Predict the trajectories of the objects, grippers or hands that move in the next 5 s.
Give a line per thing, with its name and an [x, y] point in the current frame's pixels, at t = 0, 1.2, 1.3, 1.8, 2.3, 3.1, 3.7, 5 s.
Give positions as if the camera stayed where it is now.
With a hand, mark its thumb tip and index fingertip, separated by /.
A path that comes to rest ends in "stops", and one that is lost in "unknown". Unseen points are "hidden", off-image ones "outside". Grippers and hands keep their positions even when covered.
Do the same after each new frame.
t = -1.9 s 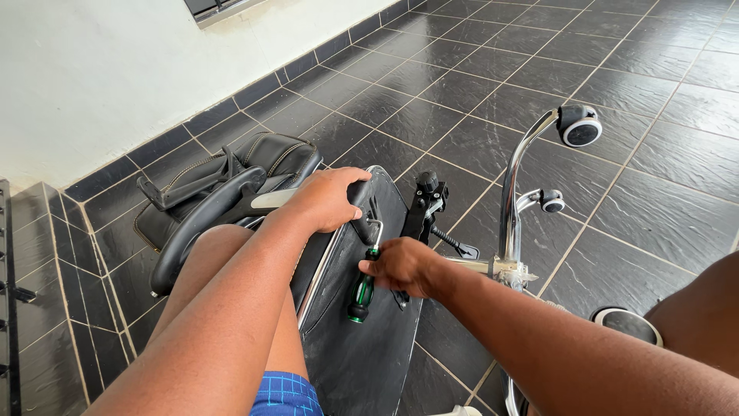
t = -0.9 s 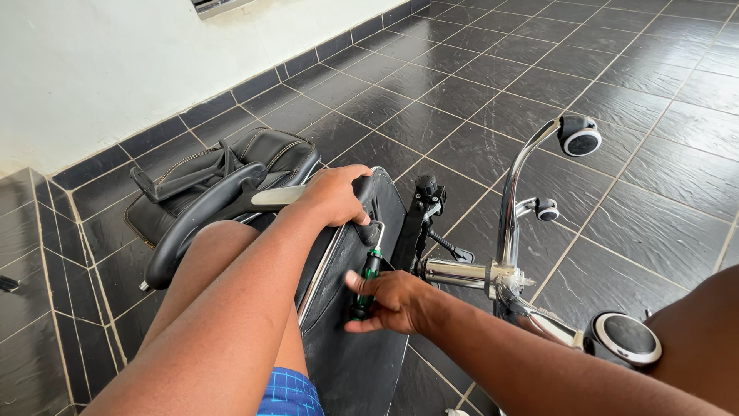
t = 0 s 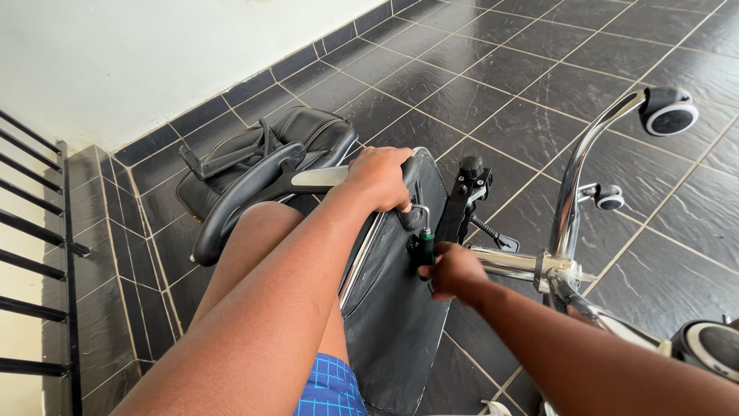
green and black screwdriver handle: [425, 252] [445, 237] [447, 221] [466, 237] [495, 188] [527, 174] [517, 193] [517, 204]
L-shaped metal hex key: [426, 214] [449, 200] [447, 185] [433, 142] [461, 156] [476, 175] [464, 188] [454, 199]
left hand: [407, 210]/[410, 155] [440, 207]/[448, 185] [450, 195]/[448, 183] [435, 125]/[441, 124] [455, 163]/[463, 156] [446, 194]/[463, 181] [434, 196]/[448, 189] [432, 168]/[446, 160]
right hand: [414, 273]/[430, 250] [436, 248]/[443, 249] [439, 233]/[442, 230] [462, 232]/[475, 237] [486, 175]/[486, 181] [512, 156]/[503, 162] [505, 181]/[505, 183] [498, 192]/[494, 201]

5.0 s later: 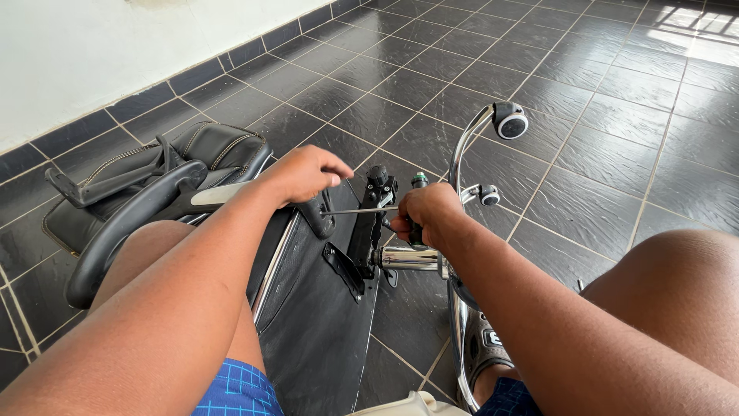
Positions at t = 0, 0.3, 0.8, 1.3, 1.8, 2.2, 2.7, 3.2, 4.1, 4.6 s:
green and black screwdriver handle: [417, 211] [412, 208] [415, 222] [430, 254] [417, 254] [413, 245] [412, 247] [407, 250] [406, 223] [407, 177]
L-shaped metal hex key: [361, 210] [360, 210] [390, 208] [393, 206] [392, 206] [393, 206] [393, 207] [393, 209] [382, 218] [396, 219]
left hand: [338, 181]/[351, 173] [340, 197]/[352, 191] [387, 214]/[395, 215] [387, 212]/[393, 215] [386, 211]/[392, 214] [386, 211]/[393, 213] [384, 212]/[389, 215] [387, 215]/[391, 217] [404, 230]/[378, 228] [394, 220]/[389, 223]
right hand: [400, 202]/[397, 210] [404, 224]/[407, 227] [387, 210]/[397, 224] [404, 246]/[417, 255] [392, 240]/[406, 254] [390, 219]/[402, 239] [388, 229]/[427, 244] [390, 228]/[408, 244] [410, 211]/[411, 219] [416, 166]/[408, 163]

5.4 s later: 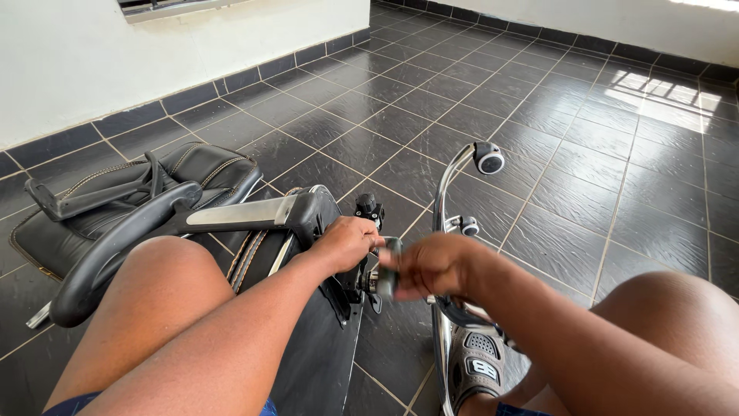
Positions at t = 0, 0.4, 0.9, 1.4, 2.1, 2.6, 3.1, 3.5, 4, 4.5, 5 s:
green and black screwdriver handle: [389, 268] [397, 273] [393, 245] [389, 209] [387, 226] [385, 282] [386, 244] [389, 221] [389, 208] [385, 216] [381, 248]
L-shaped metal hex key: [380, 242] [387, 238] [378, 249] [347, 245] [347, 239] [345, 237] [345, 237] [345, 243] [347, 243] [349, 240] [343, 239]
left hand: [382, 235]/[376, 241] [382, 236]/[380, 238] [373, 247]/[372, 252] [354, 249]/[353, 253] [344, 238]/[353, 239] [345, 236]/[350, 236] [343, 235]/[351, 233] [350, 236]/[352, 237] [347, 239]/[366, 240] [347, 237]/[368, 235] [346, 235]/[367, 233]
right hand: [375, 254]/[377, 267] [392, 270]/[399, 279] [394, 233]/[394, 240] [392, 215]/[390, 196] [400, 230]/[374, 218] [374, 264]/[375, 264] [378, 255]/[379, 246] [408, 205]/[401, 206] [398, 173]/[391, 185] [390, 192]/[394, 220] [381, 221]/[376, 259]

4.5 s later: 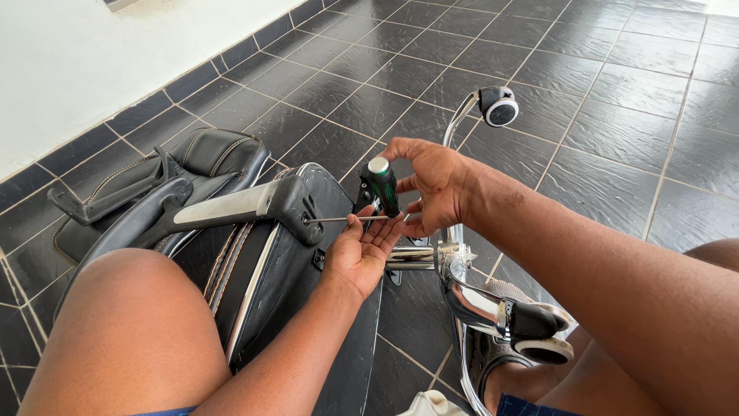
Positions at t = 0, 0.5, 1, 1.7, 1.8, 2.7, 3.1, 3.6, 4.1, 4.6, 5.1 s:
green and black screwdriver handle: [385, 187] [383, 225] [394, 255] [396, 250] [396, 239] [396, 190] [382, 175] [371, 217] [395, 256] [402, 251] [404, 229]
L-shaped metal hex key: [350, 218] [343, 217] [351, 215] [349, 216] [349, 215] [349, 217] [348, 219] [331, 222] [355, 217] [355, 221] [349, 224]
left hand: [349, 214]/[372, 210] [349, 212]/[370, 207] [349, 211]/[368, 208] [344, 211]/[362, 204] [343, 211]/[362, 204] [342, 214]/[358, 208] [349, 217]/[362, 211] [347, 214]/[365, 206] [355, 209]/[365, 206] [354, 214]/[362, 210] [349, 218]/[356, 216]
right hand: [385, 161]/[398, 190] [378, 196]/[379, 236] [380, 250]/[391, 269] [387, 247]/[395, 256] [387, 244]/[396, 249] [394, 190]/[397, 188] [375, 185]/[371, 153] [348, 188]/[351, 220] [380, 282]/[388, 277] [392, 274]/[397, 262] [404, 213]/[404, 221]

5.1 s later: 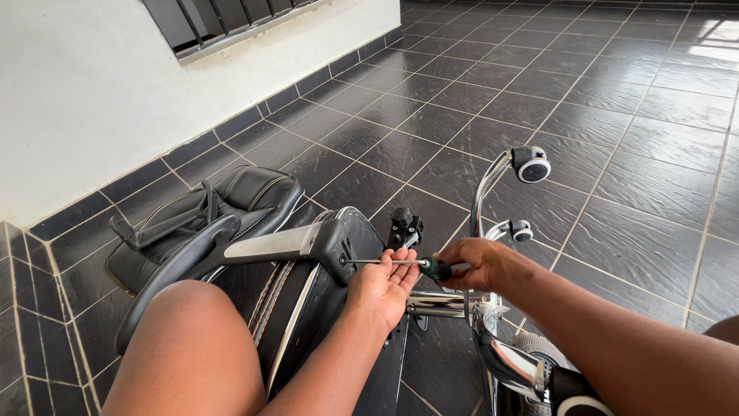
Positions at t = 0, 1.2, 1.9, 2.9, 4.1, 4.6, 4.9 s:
green and black screwdriver handle: [435, 269] [427, 232] [421, 302] [431, 261] [425, 234] [429, 290] [429, 295]
L-shaped metal hex key: [383, 261] [387, 262] [389, 254] [381, 255] [382, 259] [367, 257] [377, 253]
left hand: [384, 256]/[391, 254] [393, 259]/[401, 253] [394, 247]/[402, 241] [407, 251]/[398, 247] [404, 254]/[413, 256] [407, 250]/[421, 249] [406, 242]/[417, 246]
right hand: [435, 254]/[435, 262] [416, 194]/[417, 206] [404, 289]/[402, 283] [425, 282]/[431, 261] [396, 216]/[409, 209] [407, 281]/[408, 280] [415, 309]/[421, 301]

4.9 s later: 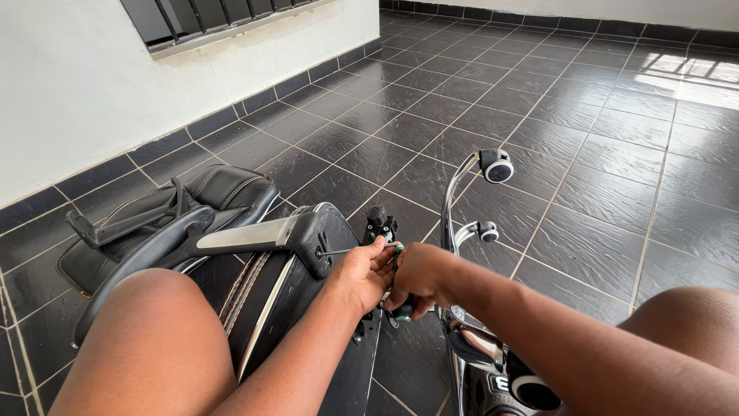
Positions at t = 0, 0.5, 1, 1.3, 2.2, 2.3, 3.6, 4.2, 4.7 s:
green and black screwdriver handle: [402, 289] [405, 287] [405, 278] [408, 271] [404, 220] [403, 221] [405, 255] [404, 217] [396, 234]
left hand: [380, 239]/[390, 244] [379, 236]/[388, 240] [358, 242]/[375, 248] [392, 247]/[378, 244] [398, 257]/[394, 257] [393, 253]/[394, 255] [387, 241]/[376, 237] [393, 253]/[395, 254] [381, 247]/[391, 246]
right hand: [388, 303]/[394, 295] [391, 304]/[403, 292] [398, 292]/[404, 287] [397, 282]/[396, 280] [407, 175]/[404, 186] [397, 173]/[395, 189] [409, 241]/[431, 276] [397, 223]/[404, 209] [377, 236]/[378, 226]

